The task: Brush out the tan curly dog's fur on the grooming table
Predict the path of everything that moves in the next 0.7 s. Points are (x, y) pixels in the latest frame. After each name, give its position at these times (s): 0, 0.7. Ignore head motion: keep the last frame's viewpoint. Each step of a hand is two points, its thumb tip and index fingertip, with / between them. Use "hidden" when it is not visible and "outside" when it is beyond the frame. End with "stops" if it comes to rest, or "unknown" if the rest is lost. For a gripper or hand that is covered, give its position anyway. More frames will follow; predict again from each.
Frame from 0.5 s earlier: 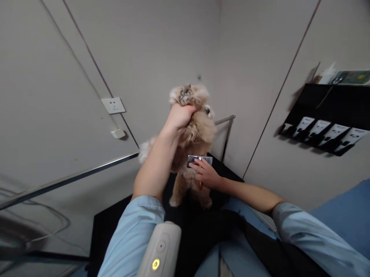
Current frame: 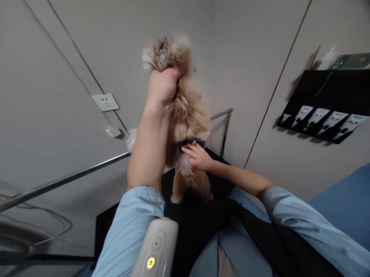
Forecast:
slicker brush with orange handle: (193, 148) (190, 155)
right hand: (189, 168)/(192, 171) (183, 165)/(185, 166)

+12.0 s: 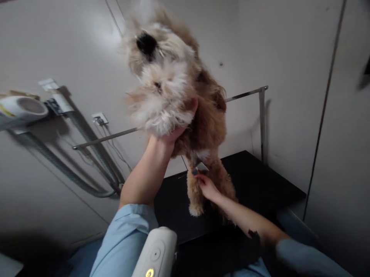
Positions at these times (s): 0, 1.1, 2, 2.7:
tan curly dog: (194, 119) (165, 132) (166, 125) (177, 118)
slicker brush with orange handle: (201, 169) (187, 195) (181, 169) (184, 165)
left hand: (162, 89)/(174, 91) (71, 107)/(79, 79) (92, 100)/(110, 69) (124, 95)/(133, 86)
right hand: (198, 178)/(191, 175) (190, 195)/(181, 196) (182, 187)/(175, 181) (183, 180)/(176, 175)

